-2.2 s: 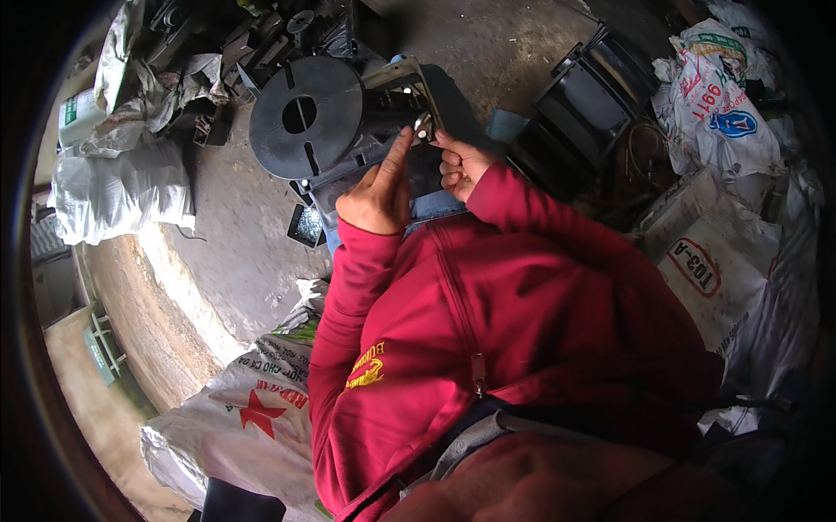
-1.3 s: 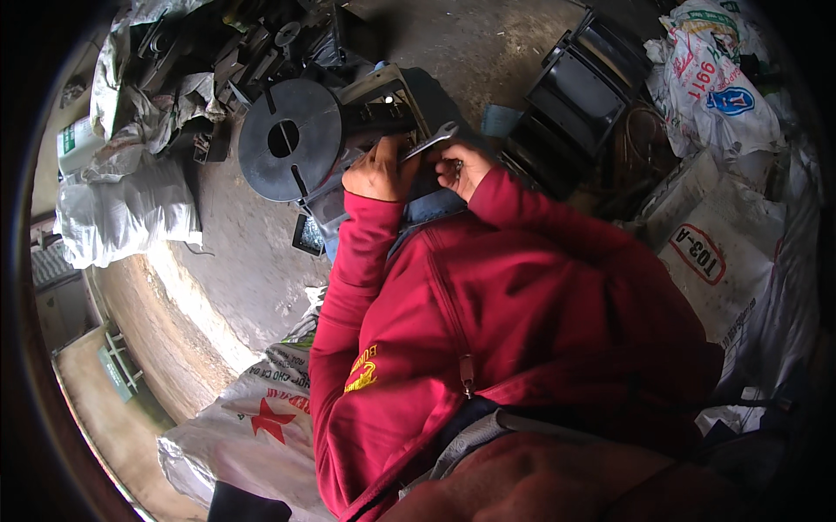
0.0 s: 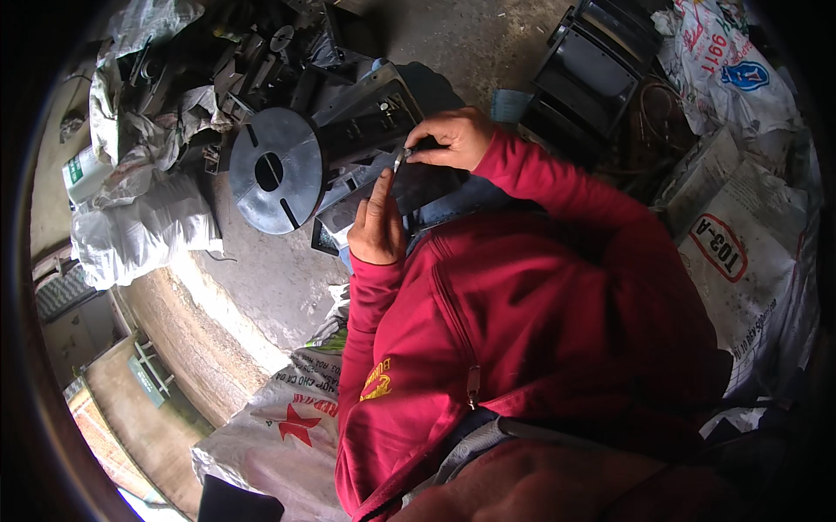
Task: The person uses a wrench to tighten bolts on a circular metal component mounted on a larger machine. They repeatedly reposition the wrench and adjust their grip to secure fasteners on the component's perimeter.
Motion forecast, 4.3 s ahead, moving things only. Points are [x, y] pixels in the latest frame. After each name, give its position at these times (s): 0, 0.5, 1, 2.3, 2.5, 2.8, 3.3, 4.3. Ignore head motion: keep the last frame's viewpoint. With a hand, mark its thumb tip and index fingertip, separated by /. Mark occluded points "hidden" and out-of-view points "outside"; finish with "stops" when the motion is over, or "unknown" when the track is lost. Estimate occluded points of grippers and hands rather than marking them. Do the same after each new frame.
silver combination wrench: [395, 171] [394, 171] [396, 167] [390, 164] [396, 162] [402, 160] [408, 158] [410, 156]
black assembly with round slotted flange: [327, 159] [328, 160] [330, 162] [327, 161] [334, 159] [340, 158] [350, 153] [350, 144]
small silver bolt: [409, 153] [408, 150] [410, 152] [411, 156] [414, 155] [418, 152] [423, 148] [427, 148]
left hand: [385, 201]/[382, 171] [386, 202]/[394, 170] [384, 203]/[388, 172] [382, 193]/[382, 163] [388, 192]/[387, 162] [396, 193]/[392, 162] [408, 193]/[397, 160] [410, 190]/[400, 160]
right hand: [413, 161]/[411, 143] [416, 158]/[410, 144] [417, 159]/[410, 145] [414, 162]/[414, 149] [417, 161]/[417, 151] [424, 159]/[423, 144] [431, 155]/[427, 134] [434, 149]/[425, 140]

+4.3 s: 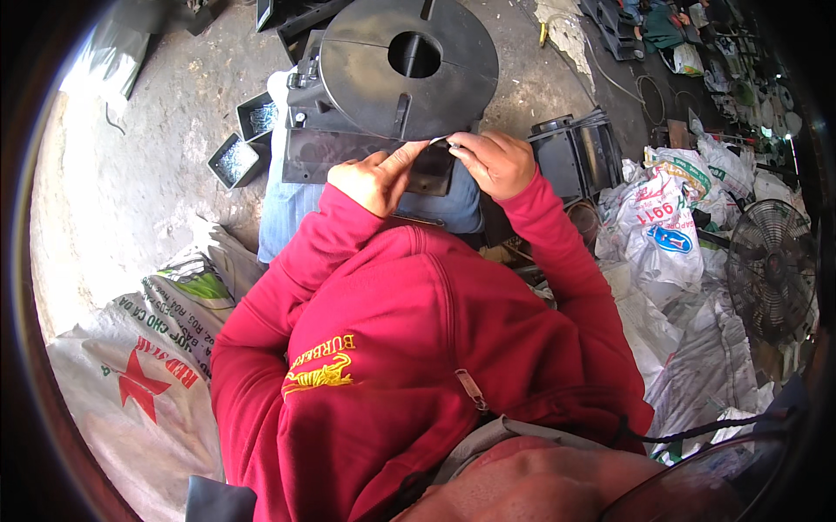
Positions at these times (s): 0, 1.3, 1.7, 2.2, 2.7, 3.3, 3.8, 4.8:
small silver bolt: [453, 146] [451, 141] [452, 143] [453, 144] [452, 142] [448, 147] [444, 147] [469, 153]
right hand: [455, 151]/[461, 140] [439, 150]/[454, 144] [449, 149]/[455, 136] [448, 155]/[456, 140] [452, 150]/[460, 138] [445, 162]/[451, 159] [441, 161]/[428, 168] [461, 162]/[442, 168]

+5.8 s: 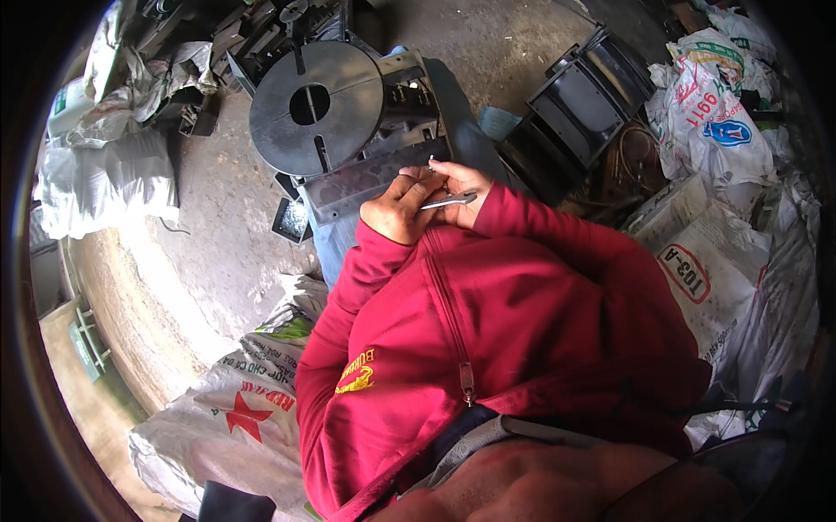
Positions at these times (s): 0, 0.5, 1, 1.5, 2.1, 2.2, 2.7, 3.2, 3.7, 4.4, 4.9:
silver combination wrench: [438, 204] [416, 159] [438, 173] [425, 177] [410, 182] [414, 194] [447, 196] [417, 186] [428, 195] [436, 199] [403, 164]
black assembly with round slotted flange: [347, 128] [357, 110] [356, 120] [359, 105] [358, 113] [358, 113] [358, 113] [358, 113] [358, 113] [358, 113] [359, 105]
small silver bolt: [432, 159] [433, 19] [360, 60] [367, 55] [472, 36] [479, 78] [447, 136] hidden hidden hidden hidden
handful of small nuts and bolts: hidden hidden hidden hidden [470, 73] [476, 116] [456, 177] [443, 206] [443, 179] [440, 185] hidden
left hand: [432, 200]/[431, 178] [376, 180]/[411, 158] [394, 179]/[432, 169] [393, 145]/[415, 131] [405, 199]/[403, 190] [418, 195]/[416, 190] [436, 193]/[445, 173] [419, 197]/[416, 178] [425, 196]/[426, 177] [429, 205]/[434, 190] [406, 174]/[396, 167]
right hand: [434, 162]/[405, 175] [425, 25]/[413, 42] [357, 70]/[358, 84] [362, 64]/[360, 77] [470, 41]/[445, 45] [483, 79]/[457, 81] [452, 139]/[422, 142] [425, 181]/[403, 196] [439, 138]/[399, 148] [438, 143]/[398, 158] [422, 170]/[410, 171]

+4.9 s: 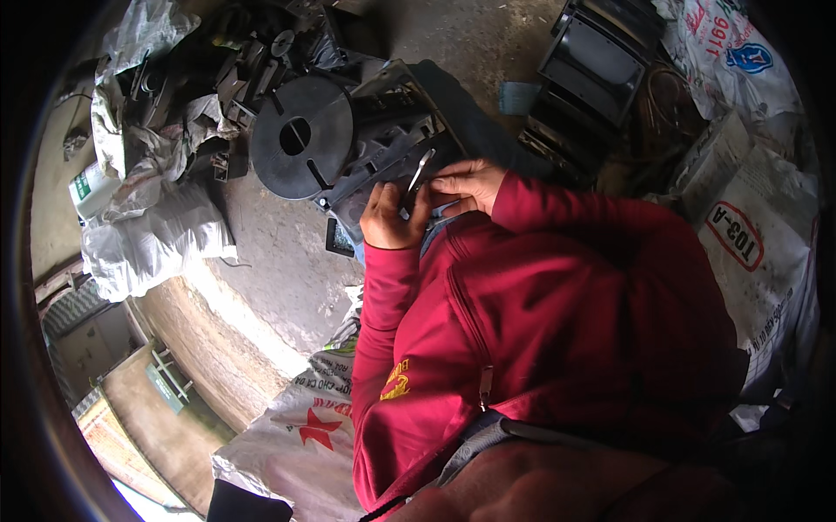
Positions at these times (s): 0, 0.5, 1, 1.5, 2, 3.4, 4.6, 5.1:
silver combination wrench: [415, 179] [413, 183] [418, 190] [396, 189] [423, 139] [432, 138] [436, 135] [440, 137]
left hand: [421, 188]/[409, 183] [417, 188]/[408, 183] [422, 194]/[413, 189] [404, 195]/[390, 188] [413, 150]/[409, 132] [424, 145]/[414, 130] [426, 142]/[415, 133] [431, 146]/[424, 126]
right hand: [436, 180]/[426, 182] [442, 139]/[441, 145] [446, 128]/[445, 142] [448, 125]/[444, 141] [448, 125]/[449, 140] [437, 134]/[440, 142] stops

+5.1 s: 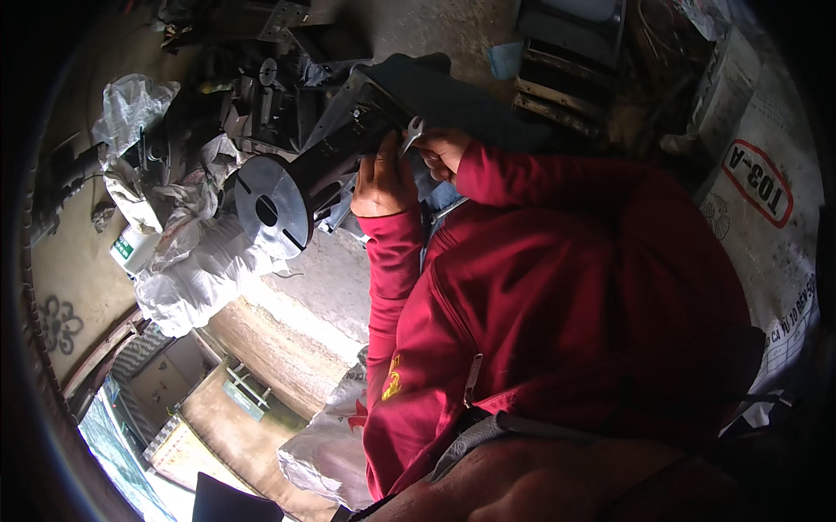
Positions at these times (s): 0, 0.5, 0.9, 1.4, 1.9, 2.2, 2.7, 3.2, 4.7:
silver combination wrench: [408, 141] [406, 142] [417, 139] [418, 139] [420, 136] [415, 142] [426, 195] [444, 167] [452, 158]
black assembly with round slotted flange: [327, 170] [321, 173] [335, 179] [342, 164] [344, 160] [338, 171] [338, 174] [337, 175] [332, 178]
left hand: [402, 151]/[388, 136] [400, 156]/[386, 139] [411, 152]/[399, 143] [413, 150]/[396, 147] [413, 151]/[399, 140] [410, 152]/[396, 143] [429, 197]/[446, 198] [438, 158]/[461, 169] [434, 147]/[468, 155]
right hand: [409, 136]/[416, 147] [413, 134]/[422, 141] [427, 130]/[433, 135] [431, 124]/[442, 129] [436, 123]/[435, 124] [425, 129]/[432, 132] [417, 125]/[427, 135] [418, 126]/[439, 145] [421, 127]/[430, 150]

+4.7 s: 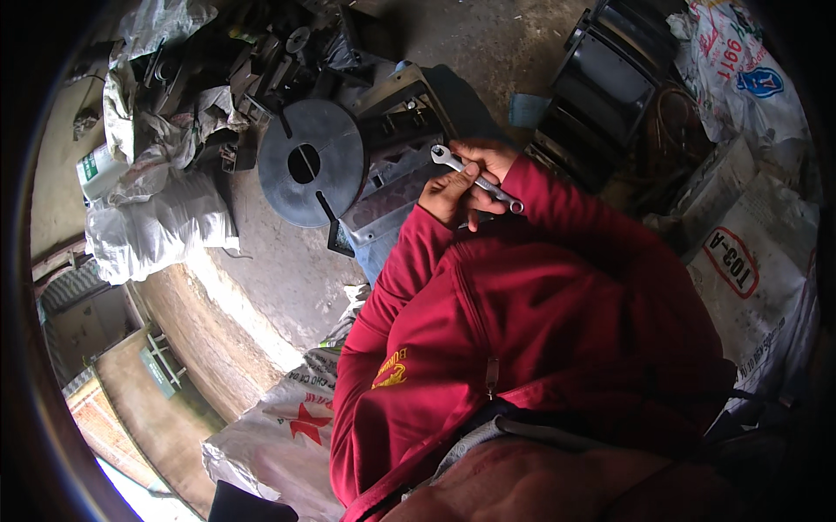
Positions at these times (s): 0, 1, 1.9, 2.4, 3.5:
silver combination wrench: [477, 180] [448, 201] [438, 204] [469, 176] [470, 184]
left hand: [466, 164]/[489, 182] [446, 188]/[456, 208] [438, 190]/[446, 211] [453, 163]/[474, 177] [458, 171]/[477, 182]
right hand: [459, 141]/[459, 165] [448, 139]/[457, 156] [444, 143]/[444, 154] [443, 144]/[447, 159] [445, 145]/[442, 163]

